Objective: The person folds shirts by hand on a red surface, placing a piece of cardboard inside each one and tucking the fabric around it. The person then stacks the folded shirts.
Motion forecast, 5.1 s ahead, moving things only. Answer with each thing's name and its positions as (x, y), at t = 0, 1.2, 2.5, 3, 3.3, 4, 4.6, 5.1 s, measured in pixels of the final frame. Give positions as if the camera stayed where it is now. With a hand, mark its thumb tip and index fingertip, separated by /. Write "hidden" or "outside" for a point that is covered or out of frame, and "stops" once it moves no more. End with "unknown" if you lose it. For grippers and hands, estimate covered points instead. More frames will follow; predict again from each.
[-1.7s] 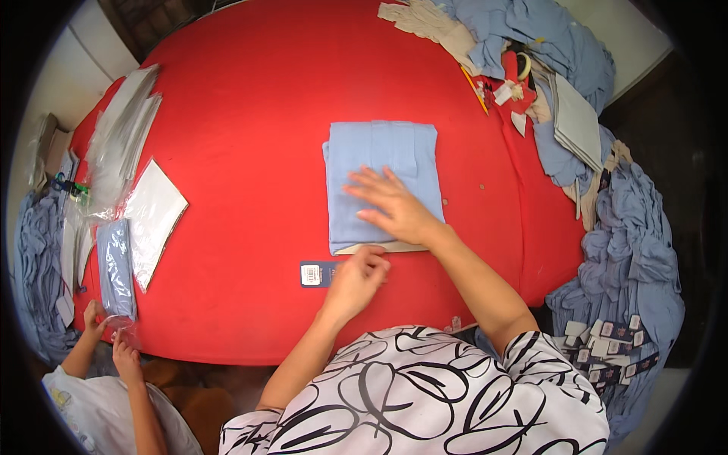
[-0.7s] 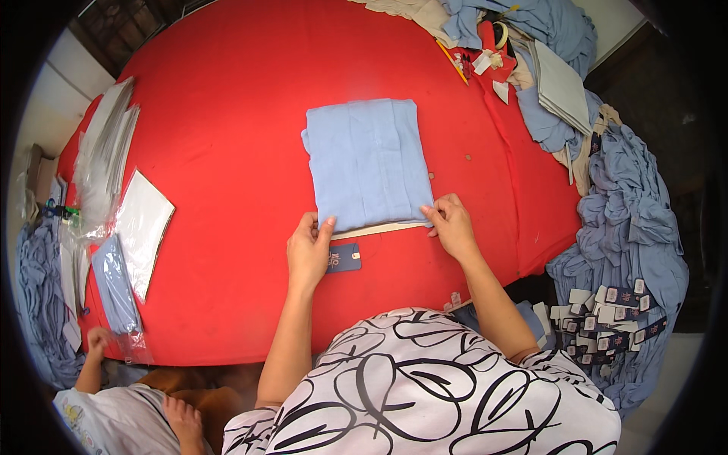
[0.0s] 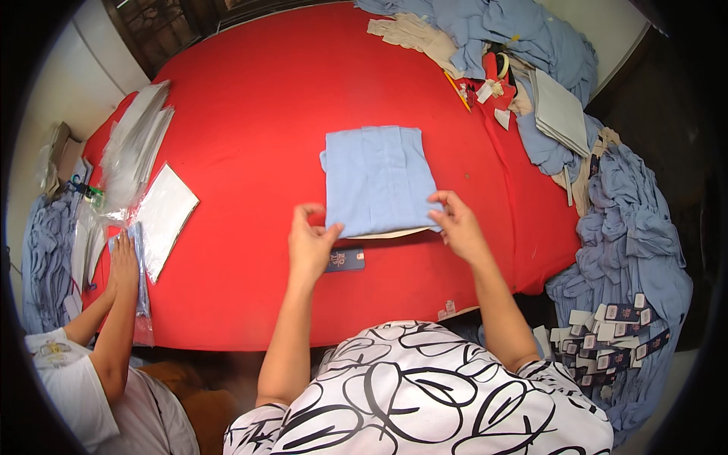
light blue shirt with tag: (379, 182) (388, 223) (387, 227) (387, 228) (331, 173) (238, 124) (245, 97) (229, 101)
left hand: (338, 225)/(324, 214) (337, 169)/(337, 164) (349, 254)/(339, 252) (341, 172)/(333, 173) (281, 125)/(277, 116) (203, 95)/(203, 88) (225, 113)/(219, 102) (417, 232)/(420, 218)
right hand: (433, 210)/(435, 201) (399, 234)/(404, 203) (420, 175)/(423, 163) (423, 176)/(424, 162) (362, 119)/(364, 106) (289, 65)/(290, 57) (622, 134)/(621, 125) (669, 210)/(670, 213)

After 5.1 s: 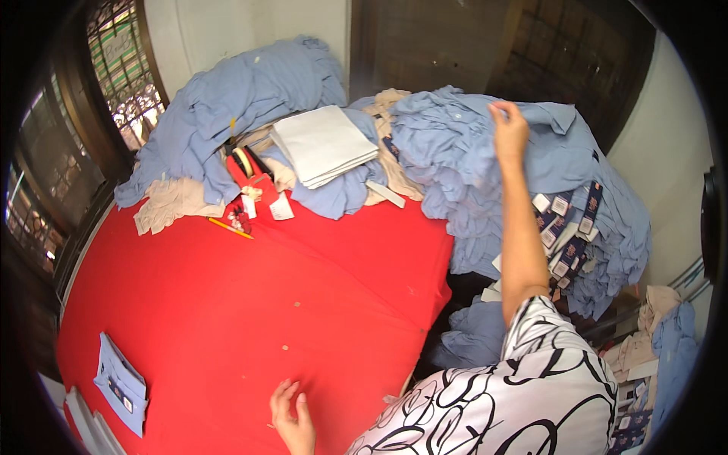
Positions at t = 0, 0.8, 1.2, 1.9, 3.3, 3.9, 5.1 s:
light blue shirt with tag: hidden hidden (558, 162) (311, 341) (290, 398) outside (266, 396)
left hand: (303, 398)/(295, 384) (468, 314)/(452, 272) (456, 331)/(446, 301) (310, 348)/(283, 322) (319, 445)/(309, 439) unknown
right hand: (494, 106)/(498, 105) (512, 128)/(509, 96) (576, 139)/(582, 130) (411, 316)/(393, 292) (292, 382)/(277, 352) (489, 367)/(484, 383) (394, 331)/(384, 316)

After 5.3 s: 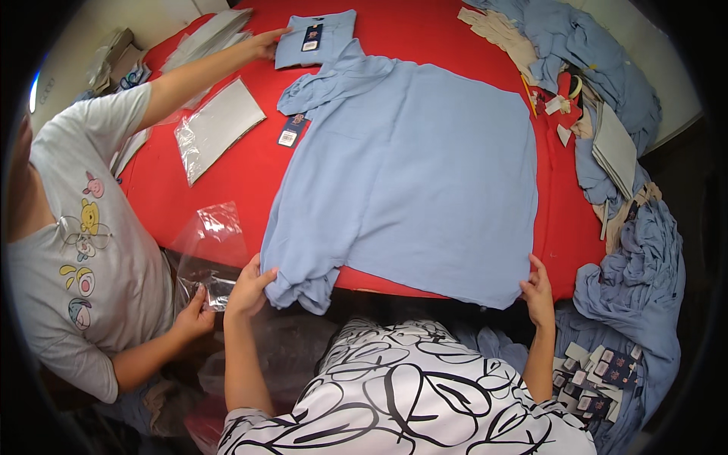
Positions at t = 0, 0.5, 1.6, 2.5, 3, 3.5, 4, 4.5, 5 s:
light blue shirt with tag: (404, 182) (404, 176) (401, 177) (401, 177) (401, 177) (401, 177) (411, 181) (419, 169) (409, 169)
cardboard sheet: (615, 150) (615, 150) (615, 150) (615, 150) (615, 150) (615, 150) (615, 150) (615, 150) (619, 135)
left hand: (278, 267)/(278, 253) (282, 233)/(274, 230) (251, 393)/(239, 401) (330, 396)/(330, 407) (288, 312)/(280, 316) (317, 226)/(295, 206) (333, 97)/(324, 77) (311, 46)/(314, 28) (320, 84)/(303, 80)
right hand: (523, 285)/(530, 259) (532, 246)/(540, 231) (526, 209)/(536, 199) (521, 188)/(535, 174) (529, 187)/(536, 177) (511, 173)/(520, 158) (488, 96)/(489, 85) (549, 88)/(561, 83) (607, 137)/(614, 136)

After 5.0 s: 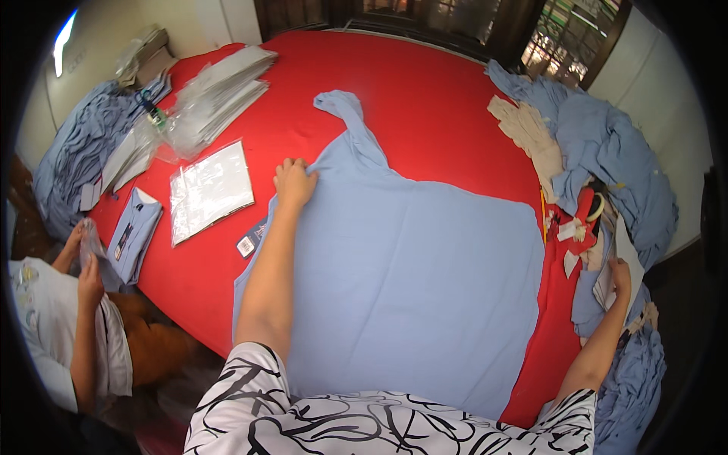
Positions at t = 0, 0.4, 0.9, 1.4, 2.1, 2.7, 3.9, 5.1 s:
light blue shirt with tag: (392, 284) (378, 280) (378, 280) (378, 280) (364, 305) (386, 319) (376, 325) (399, 294)
cardboard sheet: (626, 259) (530, 165) (306, 277) (304, 273) (307, 280) (307, 280) (307, 280) hidden
left hand: (318, 171)/(301, 161) (274, 196)/(263, 181) (234, 293)/(229, 278) (280, 264)/(272, 247) (298, 271)/(280, 246) (287, 267)/(281, 265) (281, 285)/(290, 276) (278, 267)/(277, 252)
right hand: (613, 258)/(620, 255) (589, 225)/(587, 205) (342, 239)/(337, 224) (338, 235)/(333, 219) (314, 209)/(312, 185) (503, 247)/(499, 236) (352, 364)/(338, 338) (441, 401)/(451, 392)

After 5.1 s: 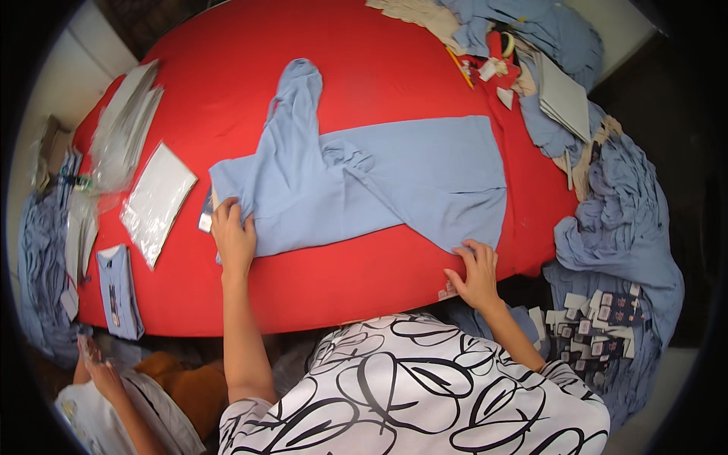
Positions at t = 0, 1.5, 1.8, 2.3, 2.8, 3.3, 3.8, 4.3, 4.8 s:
light blue shirt with tag: (364, 185) (352, 183) (337, 176) (327, 177) (345, 179) (356, 192) (353, 187) (326, 187) (293, 187)
left hand: (247, 217)/(239, 205) (236, 200)/(228, 197) (238, 201)/(232, 193) (247, 198)/(239, 183) (235, 197)/(245, 178) (301, 197)/(300, 175) (337, 193)/(323, 161) (321, 181)/(319, 159) (352, 158)/(337, 155)
right hand: (456, 261)/(460, 247) (527, 223)/(550, 208) (333, 85)/(321, 76) (349, 138)/(327, 127) (392, 191)/(376, 185) (476, 160)/(479, 141) (475, 152)/(486, 142) (424, 163)/(433, 149) (402, 170)/(383, 162)

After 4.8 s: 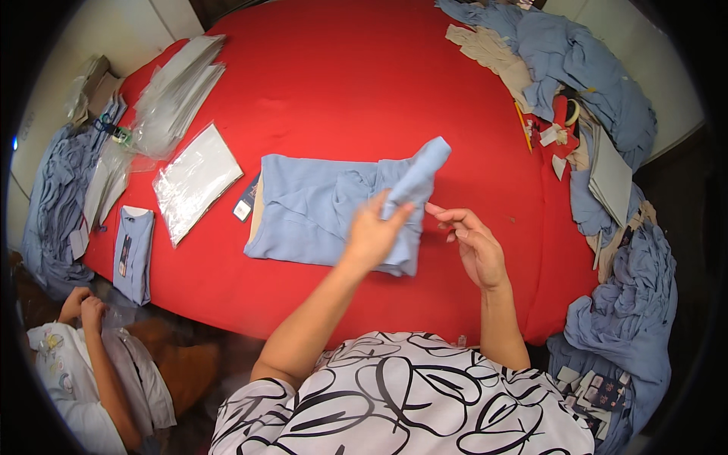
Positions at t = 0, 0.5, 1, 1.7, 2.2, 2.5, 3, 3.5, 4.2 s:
light blue shirt with tag: (341, 213) (304, 211) (405, 220) (413, 207) (413, 210) (413, 212) (398, 242) (378, 235) (298, 100)
left hand: (410, 205)/(393, 194) (263, 212)/(250, 208) (374, 269)/(366, 267) (372, 258)/(365, 256) (377, 261)/(363, 262) (370, 265)/(356, 254) (318, 181)/(323, 151) (341, 166)/(341, 158) (265, 48)/(267, 40)
right hand: (454, 230)/(438, 217) (410, 211)/(402, 190) (379, 210)/(387, 172) (461, 248)/(464, 241) (456, 246)/(467, 245) (459, 252)/(474, 253) (497, 208)/(486, 204) (436, 186)/(448, 171) (348, 65)/(349, 57)

